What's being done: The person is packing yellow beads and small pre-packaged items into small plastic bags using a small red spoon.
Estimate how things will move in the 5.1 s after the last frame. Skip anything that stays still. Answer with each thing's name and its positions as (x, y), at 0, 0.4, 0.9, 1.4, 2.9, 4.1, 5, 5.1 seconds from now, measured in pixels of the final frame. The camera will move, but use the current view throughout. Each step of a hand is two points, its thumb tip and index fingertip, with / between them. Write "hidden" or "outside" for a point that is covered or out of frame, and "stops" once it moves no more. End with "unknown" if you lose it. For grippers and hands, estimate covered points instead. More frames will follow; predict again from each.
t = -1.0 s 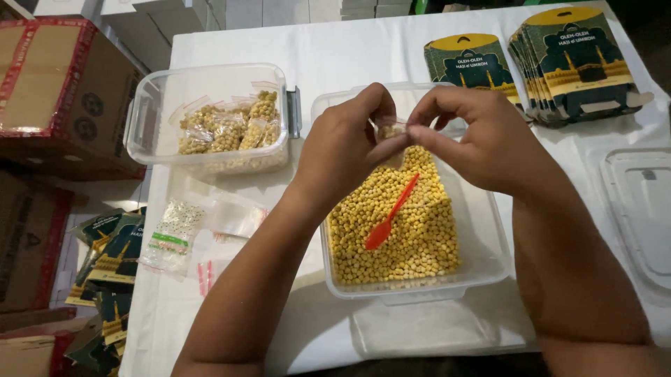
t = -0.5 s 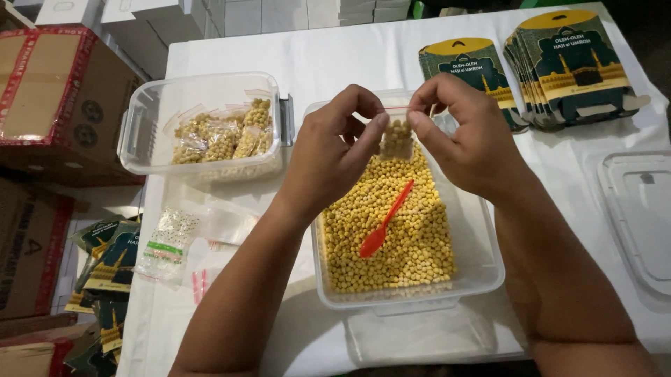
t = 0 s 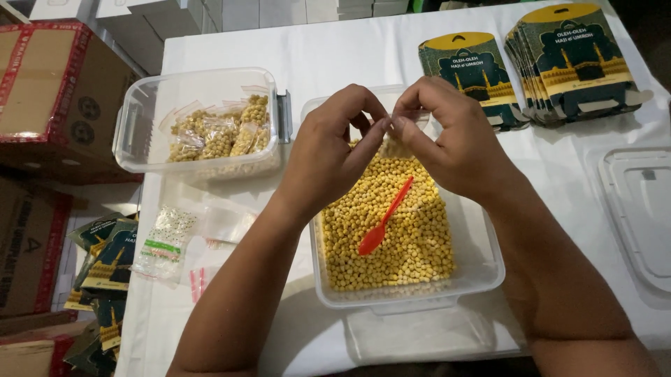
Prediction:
small zip bag filled with yellow beads: (392, 138) (390, 128) (360, 80) (218, 123) stops
small empty clear zip bag: hidden hidden hidden hidden (328, 173) (386, 127) (391, 136) (382, 127)
left hand: (387, 122)/(380, 127) (373, 115)/(369, 121) (347, 89)/(319, 54) (175, 160)/(162, 142) (335, 160)/(337, 116) (394, 131)/(383, 127) (391, 139)/(383, 131) (387, 144)/(389, 110)
right hand: (394, 121)/(400, 126) (413, 112)/(419, 116) (406, 99)/(404, 99) (379, 134)/(391, 135) (381, 165)/(374, 131) (381, 136)/(395, 137) (391, 135)/(399, 139) (393, 129)/(400, 136)

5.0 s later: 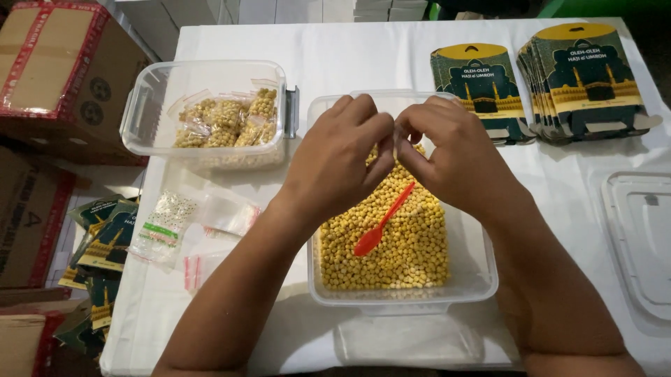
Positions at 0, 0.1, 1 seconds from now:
left hand: (395, 144)/(387, 136) (390, 149)/(395, 115) (412, 154)/(425, 119)
right hand: (395, 140)/(403, 145) (397, 135)/(403, 142) (397, 131)/(416, 140)

